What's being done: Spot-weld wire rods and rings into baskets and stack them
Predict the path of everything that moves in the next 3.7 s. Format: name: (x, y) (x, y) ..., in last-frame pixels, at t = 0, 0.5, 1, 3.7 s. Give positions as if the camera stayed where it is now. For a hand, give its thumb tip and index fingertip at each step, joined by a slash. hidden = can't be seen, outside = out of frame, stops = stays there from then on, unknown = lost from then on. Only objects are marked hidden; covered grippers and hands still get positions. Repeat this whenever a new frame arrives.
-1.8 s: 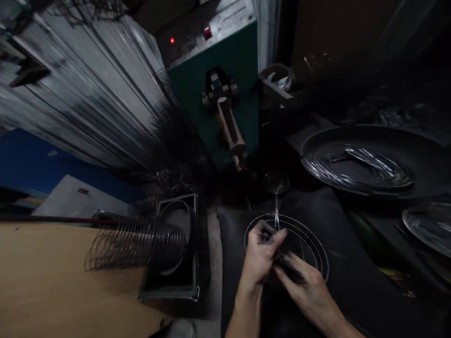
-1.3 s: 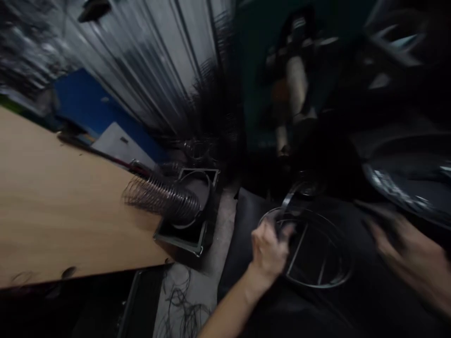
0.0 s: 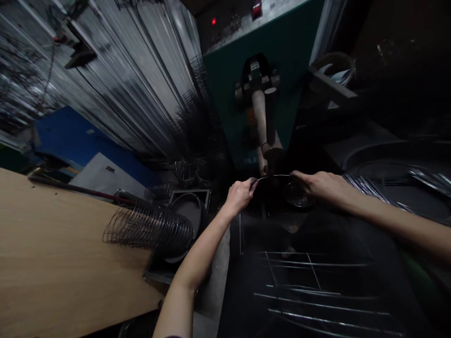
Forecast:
round wire basket with handle: (314, 284) (311, 278) (303, 264) (258, 200)
left hand: (258, 182)/(258, 183) (255, 183)/(256, 182) (254, 181)/(255, 181) (235, 199)/(242, 200)
right hand: (300, 182)/(291, 176) (295, 181)/(290, 177) (288, 178)/(290, 181) (359, 208)/(353, 212)

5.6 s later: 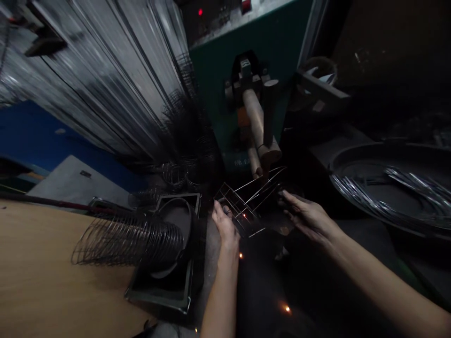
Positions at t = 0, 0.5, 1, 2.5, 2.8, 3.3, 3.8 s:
round wire basket with handle: (241, 207) (242, 207) (283, 222) (263, 224) (250, 214) (239, 211) (236, 211)
right hand: (278, 191)/(277, 190) (258, 217)/(256, 215) (283, 214)/(279, 211) unknown

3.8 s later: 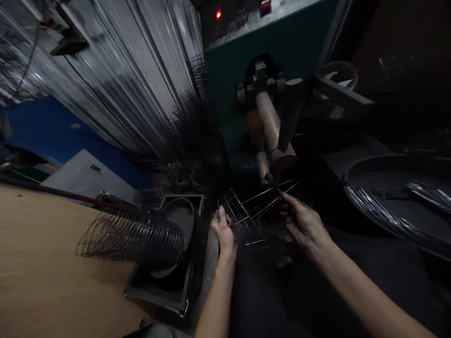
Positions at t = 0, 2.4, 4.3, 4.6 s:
left hand: (222, 206)/(225, 221) outside (267, 227)/(264, 223) (398, 248)/(412, 235)

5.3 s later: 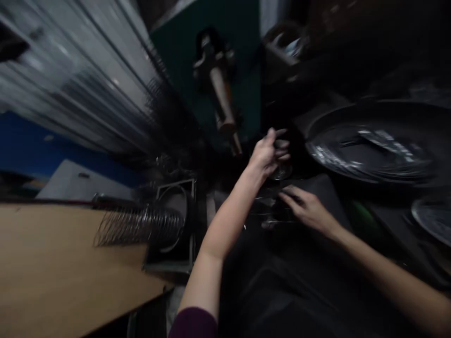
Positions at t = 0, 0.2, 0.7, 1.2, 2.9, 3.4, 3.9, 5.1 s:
round wire basket: (273, 210) (257, 208) (255, 190) (241, 172) (245, 169) (245, 169) (245, 169) (243, 177)
curved wire rod: (282, 150) (263, 158) (252, 156) (239, 151) (246, 152) (246, 152) (246, 152) (239, 157)
curved wire rod: hidden hidden hidden hidden (386, 144) (382, 140) (374, 131) (236, 153)
left hand: (271, 124)/(286, 130) (254, 181)/(249, 165) (247, 195)/(233, 172) (236, 176)/(216, 155) (230, 208)/(223, 197) (296, 218)/(298, 211) unknown
right hand: (279, 197)/(274, 197) (262, 181)/(261, 177) (245, 158)/(246, 158) (228, 142)/(234, 144) (386, 161)/(386, 155) (369, 152)/(374, 160) (381, 100)/(385, 108) (231, 135)/(233, 135)

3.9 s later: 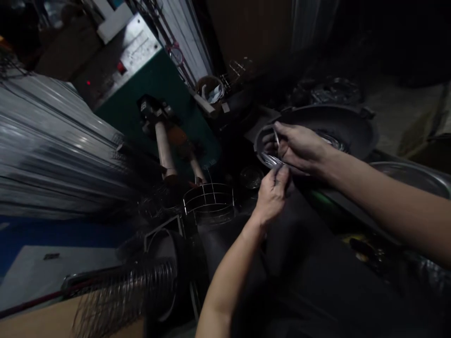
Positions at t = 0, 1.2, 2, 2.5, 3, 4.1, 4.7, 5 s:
round wire basket: (209, 204) (212, 209) (209, 208) (228, 233) (234, 273) (243, 252) (249, 253) (234, 231)
curved wire rod: (211, 182) (205, 190) (204, 193) (211, 196) (210, 197) (227, 196) (232, 198) (224, 188)
curved wire rod: (280, 152) (199, 189) (198, 196) (204, 199) (204, 210) (218, 202) (226, 204) (218, 198)
right hand: (274, 130)/(276, 137) (189, 175)/(191, 174) (190, 177)/(192, 177) (213, 172)/(217, 175) unknown

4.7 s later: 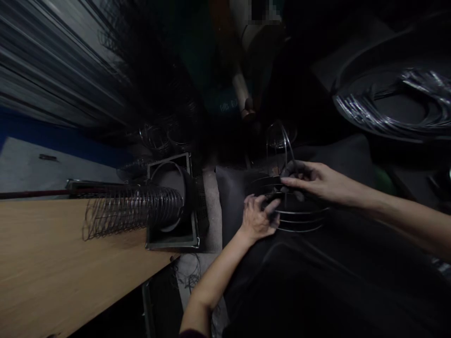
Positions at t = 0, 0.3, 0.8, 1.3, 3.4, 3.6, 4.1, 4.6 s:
round wire basket: (292, 205) (286, 178) (265, 139) (259, 128) (263, 135) (278, 134) (319, 182) (317, 240)
curved wire rod: (285, 139) (285, 119) (270, 87) hidden (288, 74) (303, 74) (320, 141) (304, 155)
curved wire rod: (282, 143) (280, 130) (260, 99) hidden (279, 76) (299, 75) (319, 146) (304, 155)
left hand: (273, 220)/(276, 200) (268, 183)/(259, 154) (253, 147)/(236, 124) (247, 138)/(228, 109) (243, 163)/(237, 130) (254, 149)/(256, 134) (271, 167)/(274, 178) (265, 165)/(268, 168)
right hand: (279, 180)/(286, 178) (270, 141)/(277, 142) (249, 95)/(261, 95) (249, 92)/(252, 85) (281, 53)/(296, 65) (277, 126)/(276, 129) (413, 134)/(359, 130) (338, 173)/(328, 169)

